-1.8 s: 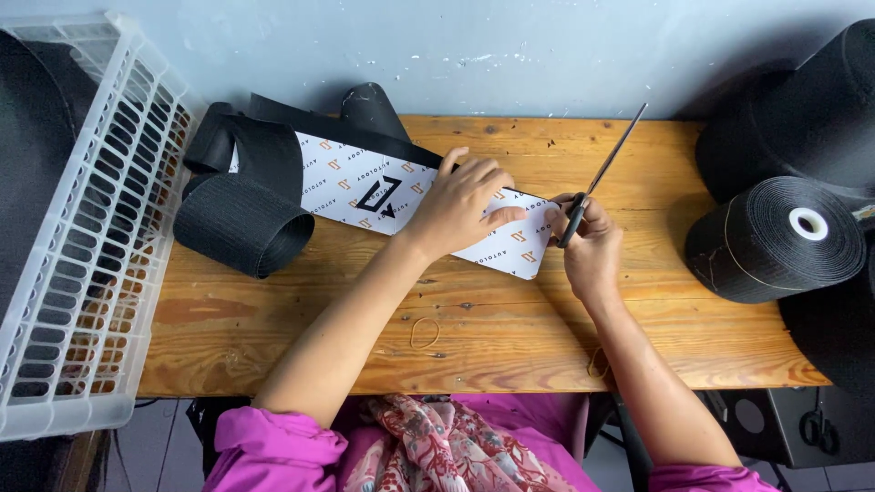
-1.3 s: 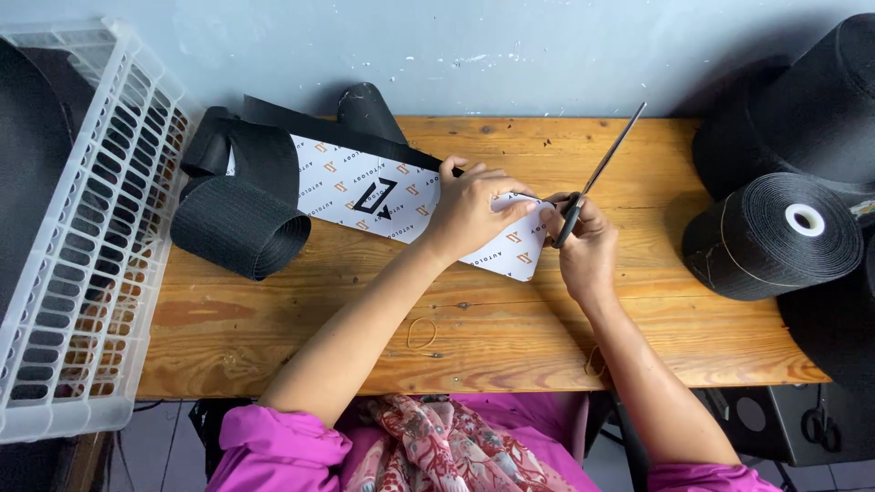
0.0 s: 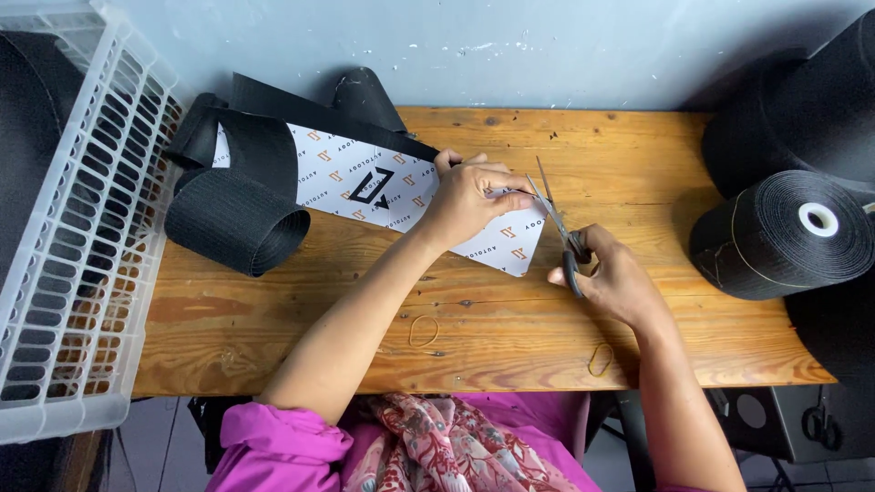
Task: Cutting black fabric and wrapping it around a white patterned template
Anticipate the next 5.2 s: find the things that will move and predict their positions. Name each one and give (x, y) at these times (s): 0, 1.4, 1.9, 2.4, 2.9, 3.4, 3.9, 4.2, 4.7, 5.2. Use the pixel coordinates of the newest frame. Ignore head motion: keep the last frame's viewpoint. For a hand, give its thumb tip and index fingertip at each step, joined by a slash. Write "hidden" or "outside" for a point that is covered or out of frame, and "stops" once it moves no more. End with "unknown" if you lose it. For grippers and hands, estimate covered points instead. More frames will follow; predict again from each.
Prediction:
black-handled scissors: (562, 230) (562, 229) (559, 227) (561, 228) (563, 232) (576, 240) (573, 257) (570, 270) (564, 299) (564, 299)
white patterned template with black fabric strip: (375, 186) (375, 185) (375, 184) (374, 184) (373, 184) (375, 187) (377, 187) (386, 179) (468, 177) (505, 198)
left hand: (535, 200)/(533, 192) (535, 199)/(533, 191) (534, 201)/(532, 193) (533, 202)/(532, 195) (536, 205)/(531, 196) (534, 202)/(532, 194) (540, 202)/(536, 192) (546, 207)/(550, 150) (383, 188)/(354, 112) (371, 171)/(304, 96)
right hand: (550, 277)/(575, 256) (549, 274)/(567, 256) (546, 274)/(571, 256) (548, 276)/(576, 260) (557, 281)/(586, 270) (591, 268)/(618, 249) (518, 241)/(528, 216) (542, 215)/(543, 210) (664, 220)/(663, 210) (738, 244)/(740, 241)

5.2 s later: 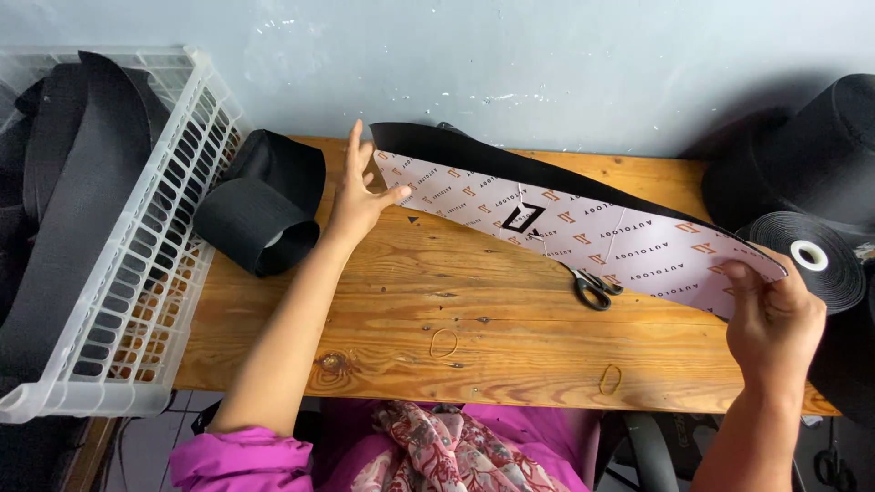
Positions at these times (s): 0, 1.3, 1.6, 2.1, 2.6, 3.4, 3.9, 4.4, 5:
white patterned template with black fabric strip: (526, 217) (527, 257) (527, 251) (530, 282) (522, 279) (522, 281) (539, 291) (536, 295) (564, 293)
left hand: (407, 191)/(357, 125) (391, 232)/(382, 234) (392, 232)/(378, 233) (395, 234)/(383, 234) (404, 240)/(397, 231) (412, 243)/(405, 234) (416, 242)/(410, 232) (414, 242)/(409, 233) (431, 238)/(428, 229)
right hand: (737, 264)/(738, 263) (690, 289)/(687, 289) (683, 304)/(707, 281) (687, 319)/(680, 266) (493, 290)/(494, 228) (490, 370)/(502, 373) (458, 258)/(459, 236) (510, 258)/(512, 260) (476, 277)/(475, 219)

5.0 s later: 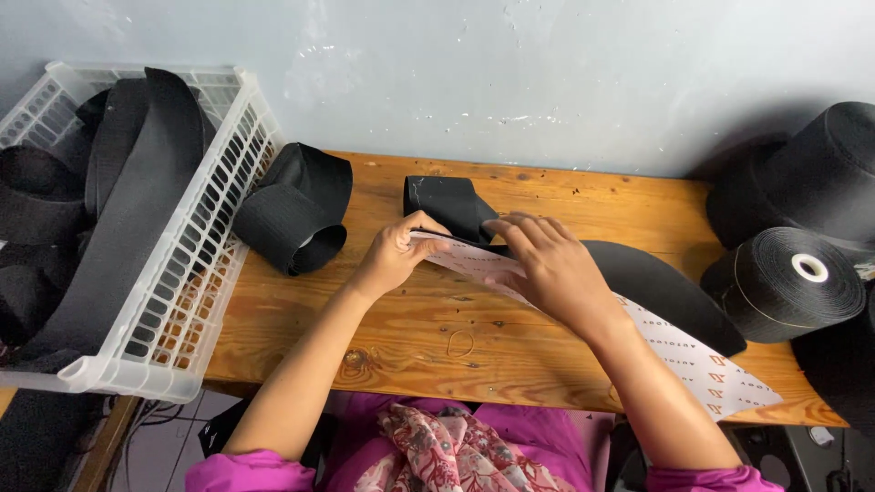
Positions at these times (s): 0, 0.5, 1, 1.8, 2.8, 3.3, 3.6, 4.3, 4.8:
white patterned template with black fabric strip: (574, 294) (574, 289) (572, 291) (547, 285) (462, 218) (470, 220) (499, 235) (512, 239) (514, 237)
left hand: (451, 243)/(448, 235) (441, 218)/(440, 216) (435, 221)/(437, 215) (439, 215)/(445, 177) (306, 156)/(310, 145) (314, 161)/(322, 154) (358, 180)/(346, 162) (347, 185)/(331, 170) (349, 185)/(334, 174)
right hand: (492, 279)/(493, 225) (511, 237)/(515, 227) (510, 236)/(514, 225) (512, 216)/(518, 206) (575, 271)/(580, 253) (609, 271)/(606, 271) (644, 293)/(639, 269) (649, 294)/(646, 281) (652, 291)/(649, 283)

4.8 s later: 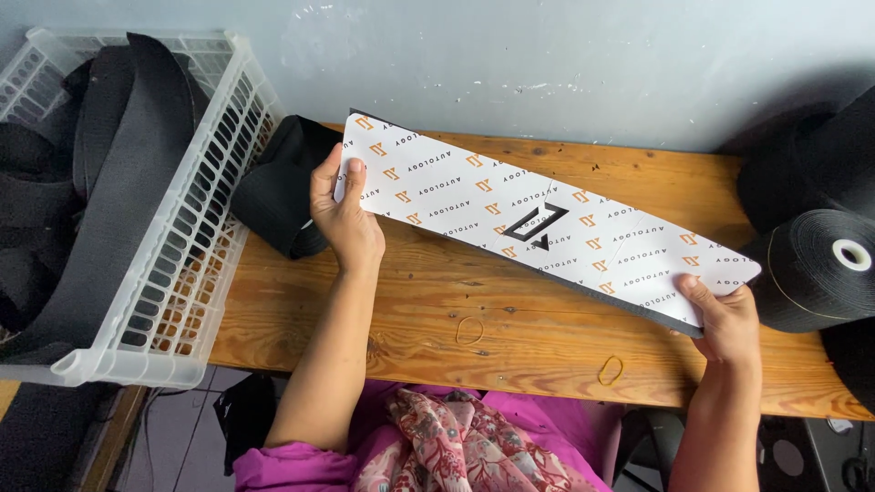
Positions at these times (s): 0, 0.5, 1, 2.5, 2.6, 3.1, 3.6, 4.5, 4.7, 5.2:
white patterned template with black fabric strip: (535, 221) (534, 223) (525, 215) (540, 298) (541, 293) (516, 263) (465, 259) (511, 262) stops
left hand: (356, 164)/(339, 151) (355, 162)/(336, 150) (339, 159)/(344, 123) (395, 272)/(394, 253) (398, 271)/(403, 260) (361, 161)/(351, 140) (418, 50)/(410, 21) (580, 129)/(568, 128) (578, 132)/(560, 131) (514, 267)/(514, 239)
right hand: (682, 280)/(679, 270) (683, 280)/(684, 258) (676, 280)/(675, 265) (678, 350)/(683, 337) (684, 345)/(690, 333) (631, 363)/(635, 332) (565, 451)/(527, 373) (637, 106)/(630, 104) (631, 106)/(627, 108) (674, 84)/(674, 80)

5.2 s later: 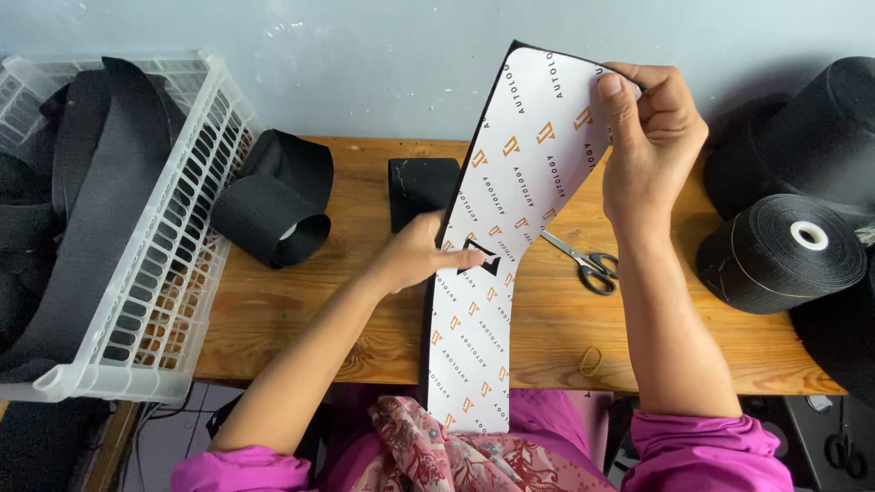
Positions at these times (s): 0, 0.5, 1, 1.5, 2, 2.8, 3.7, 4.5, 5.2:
white patterned template with black fabric strip: (483, 254) (463, 248) (464, 242) (479, 232) (425, 281) (416, 290) (426, 275) stops
left hand: (483, 260)/(484, 234) (416, 307)/(428, 284) (413, 302)/(407, 292) (403, 296)/(404, 273) (353, 348)/(357, 334) (459, 151)/(459, 132) (454, 126)/(450, 142) (471, 140)/(450, 163) (466, 141)/(440, 167)
right hand: (610, 78)/(612, 75) (609, 78)/(611, 75) (607, 94)/(603, 93) (647, 79)/(639, 79) (573, 140)/(570, 137) (505, 163)/(505, 156) (495, 135)/(491, 145) (508, 132)/(499, 134) (550, 189)/(550, 179)

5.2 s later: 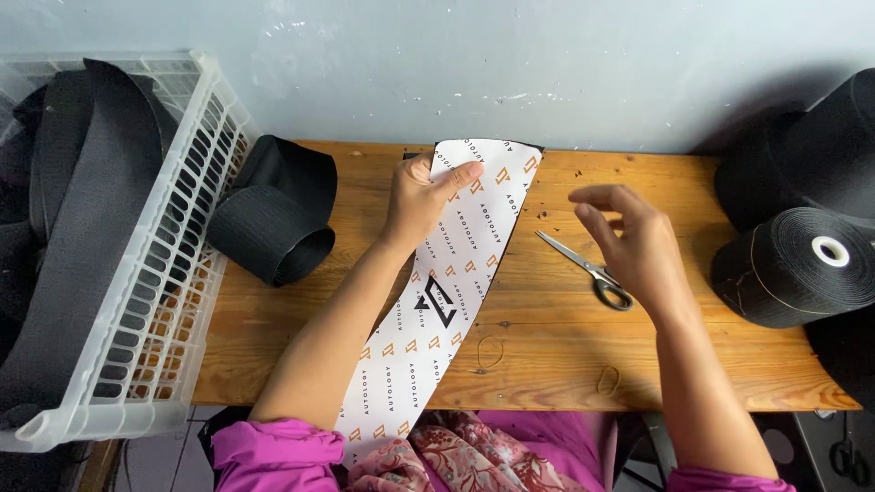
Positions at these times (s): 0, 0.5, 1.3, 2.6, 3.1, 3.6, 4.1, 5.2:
white patterned template with black fabric strip: (439, 299) (442, 298) (457, 307) (474, 318) (480, 317) (482, 314) stops
left hand: (488, 159)/(459, 187) (499, 165)/(467, 194) (521, 175)/(493, 189) (521, 183)/(518, 175) (521, 179)/(519, 174) (530, 177)/(527, 165) (542, 167)/(537, 156) (541, 165)/(540, 149)
right hand: (574, 209)/(572, 198) (572, 198)/(577, 171) (554, 171)/(563, 174) (562, 168)/(568, 171) (573, 160)/(575, 176) (572, 156)/(576, 166) (587, 145)/(592, 156) (560, 142)/(571, 142)

